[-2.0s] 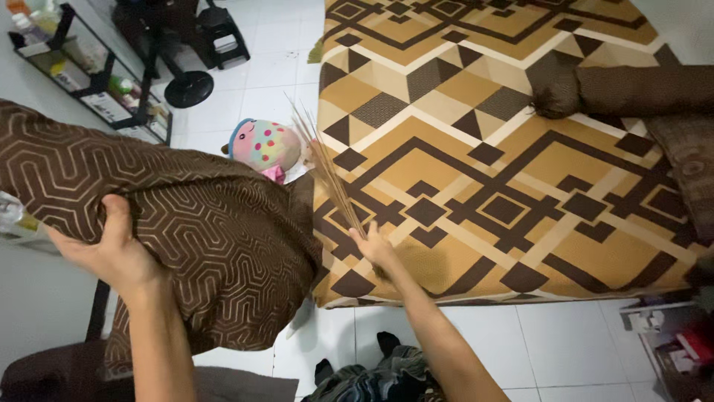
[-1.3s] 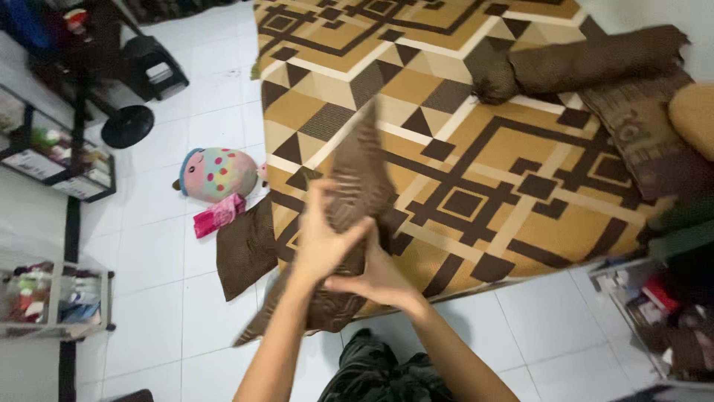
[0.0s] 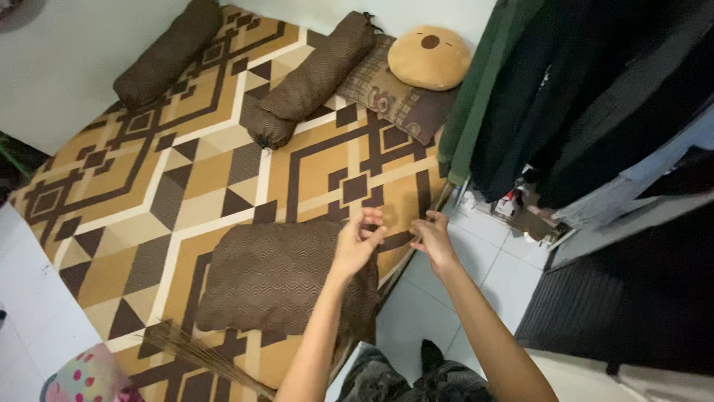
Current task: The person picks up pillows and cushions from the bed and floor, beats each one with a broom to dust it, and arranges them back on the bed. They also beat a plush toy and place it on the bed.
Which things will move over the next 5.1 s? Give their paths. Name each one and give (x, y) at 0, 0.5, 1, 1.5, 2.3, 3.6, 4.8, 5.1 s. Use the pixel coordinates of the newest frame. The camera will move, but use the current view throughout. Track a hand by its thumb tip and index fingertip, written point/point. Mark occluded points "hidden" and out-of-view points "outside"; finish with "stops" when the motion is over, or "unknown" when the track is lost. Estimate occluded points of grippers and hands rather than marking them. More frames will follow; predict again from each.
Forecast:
round yellow plush face cushion: (428, 58) (428, 58) (428, 58) (432, 65) (361, 119) hidden (333, 123) (333, 123)
brown plaid cartoon-print pillow: (393, 95) (393, 95) (393, 95) (393, 95) (393, 95) (362, 76) (272, 6) outside
left hand: (385, 229)/(380, 215) (376, 179)/(373, 175) (371, 134)/(369, 131) (350, 120)/(348, 121) (359, 122)/(333, 125) (317, 99)/(318, 107) (216, 16)/(193, 13) outside
right hand: (419, 222)/(428, 211) (439, 178)/(444, 171) (425, 126)/(433, 122) (430, 75)/(428, 86) (382, 126)/(386, 128) (335, 26)/(344, 43) outside outside

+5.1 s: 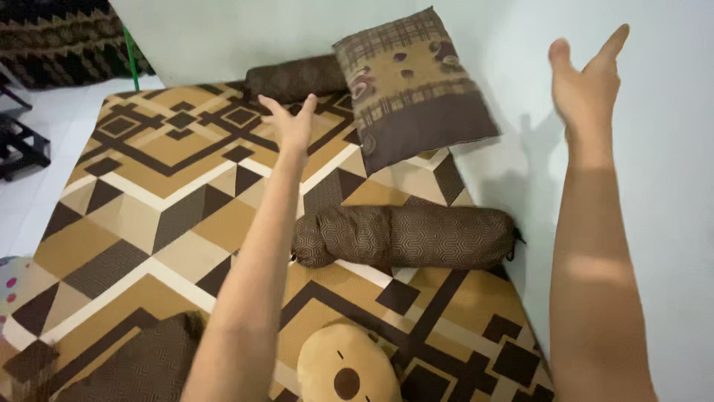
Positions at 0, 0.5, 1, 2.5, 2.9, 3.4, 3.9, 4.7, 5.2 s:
brown geometric-patterned pillow: (145, 366) (145, 366) outside (534, 399) (524, 399) (514, 392) (525, 370) (513, 378) (520, 367)
round yellow plush face cushion: (347, 372) (347, 372) (335, 382) (357, 396) (357, 398) (362, 393) (360, 396) (357, 396) (355, 401)
brown plaid cartoon-print pillow: (413, 89) (382, 129) hidden hidden hidden hidden hidden hidden hidden
left hand: (318, 97)/(255, 95) (268, 302)/(226, 299) outside outside outside/(350, 365) (357, 378)/(334, 340) (357, 382)/(339, 344) (356, 390)/(334, 349) (341, 385)/(305, 351)
right hand: (554, 53)/(628, 27) (380, 276)/(409, 251) (353, 395)/(380, 366) outside outside (524, 323)/(544, 301) (544, 286)/(561, 273) (470, 304)/(484, 291) (440, 301)/(461, 291)

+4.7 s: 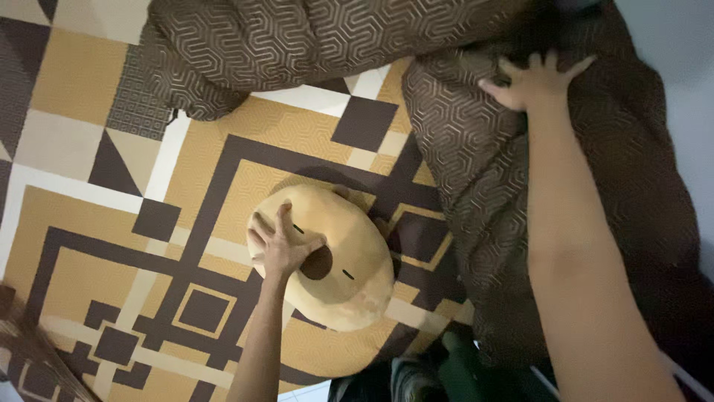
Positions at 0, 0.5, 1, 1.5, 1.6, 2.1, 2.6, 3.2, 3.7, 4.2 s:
brown geometric-patterned pillow: (547, 195) (565, 196) (580, 226) (580, 226) (580, 226) (580, 226) (580, 226) hidden hidden hidden
round yellow plush face cushion: (321, 257) (322, 261) (414, 184) (537, 32) (542, 32) (538, 12) (538, 12) hidden hidden hidden
left hand: (325, 245)/(285, 205) (303, 246)/(249, 215) (318, 204)/(289, 160) (364, 232)/(343, 191) (354, 246)/(334, 209) (345, 271)/(318, 240) (176, 385)/(145, 367) outside outside outside
right hand: (482, 83)/(509, 51) (425, 97)/(464, 65) (461, 209)/(475, 193) (536, 89)/(559, 117) (532, 118)/(565, 121) (402, 226)/(449, 183) (196, 358)/(183, 297) outside outside outside

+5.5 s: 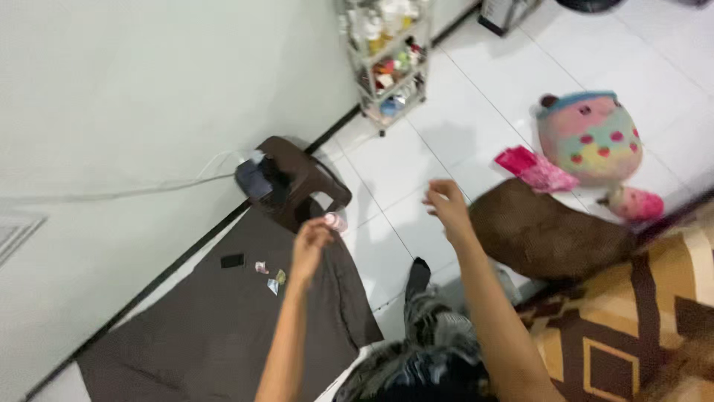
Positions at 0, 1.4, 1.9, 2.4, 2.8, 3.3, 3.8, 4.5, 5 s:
stick broom: (628, 372) (628, 372) (628, 372) (628, 372) (628, 372) (628, 372) (628, 372) (606, 396) (479, 312)
pastel bubble-tea plush with blue top: (589, 137) (589, 137) (589, 161) (585, 167) (615, 97) (561, 117) (550, 247) (514, 298) (400, 233)
left hand: (328, 233)/(328, 221) (547, 65)/(546, 69) (502, 87)/(501, 89) (507, 97)/(506, 99) (643, 25)/(643, 19) (598, 70)/(589, 88) (540, 196)/(521, 198) (509, 239)/(509, 249) (418, 161)/(431, 171)
right hand: (428, 190)/(430, 181) (598, 112)/(595, 117) (557, 124)/(564, 139) (597, 172)/(589, 170) (646, 160)/(633, 158) (598, 216)/(600, 227) outside outside (470, 337)/(484, 332)

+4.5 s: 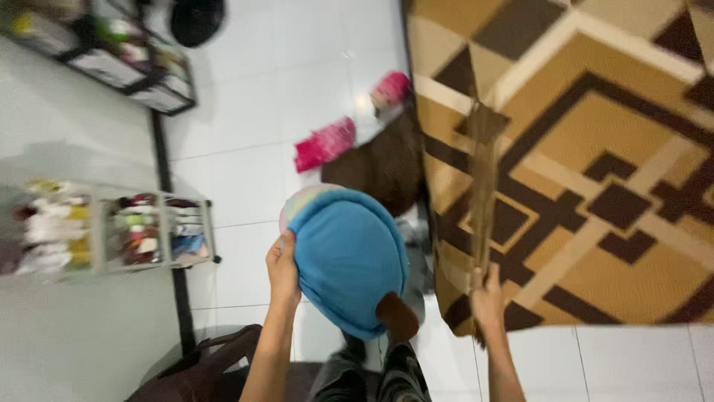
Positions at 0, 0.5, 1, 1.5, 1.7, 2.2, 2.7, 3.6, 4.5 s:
stick broom: (483, 212) (366, 292) (189, 336) (385, 346) (425, 387) outside outside outside outside
pastel bubble-tea plush with blue top: (344, 257) (149, 370) outside outside outside outside outside outside outside
left hand: (287, 231)/(304, 231) (54, 337)/(98, 316) outside outside outside unknown
right hand: (477, 262)/(480, 264) (373, 311)/(383, 289) (319, 392)/(331, 379) outside (429, 398)/(431, 386) outside outside outside outside

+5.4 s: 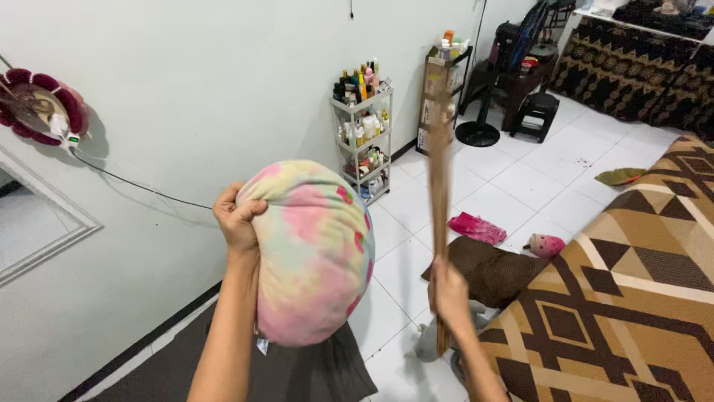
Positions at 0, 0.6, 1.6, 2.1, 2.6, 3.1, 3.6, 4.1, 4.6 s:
stick broom: (440, 195) (452, 191) (498, 128) (406, 144) (463, 257) (478, 307) (456, 320) (422, 245) (396, 151)
pastel bubble-tea plush with blue top: (307, 252) (307, 208) (356, 249) (388, 273) (334, 257) (332, 248) (337, 246) (347, 240) (347, 246)
left hand: (261, 204)/(255, 196) (255, 160)/(238, 166) (302, 251)/(279, 241) (376, 262)/(356, 236) (334, 232)/(303, 214) (298, 214)/(299, 209) (282, 209)/(293, 199) (310, 210)/(316, 201) (313, 223)/(319, 217)
right hand: (443, 265)/(434, 285) (455, 266)/(445, 289) (425, 214)/(425, 218) (423, 236)/(422, 247) (462, 304)/(460, 316) (468, 311)/(462, 339) (453, 318)/(452, 340) (430, 305)/(437, 322) (387, 298)/(409, 269)

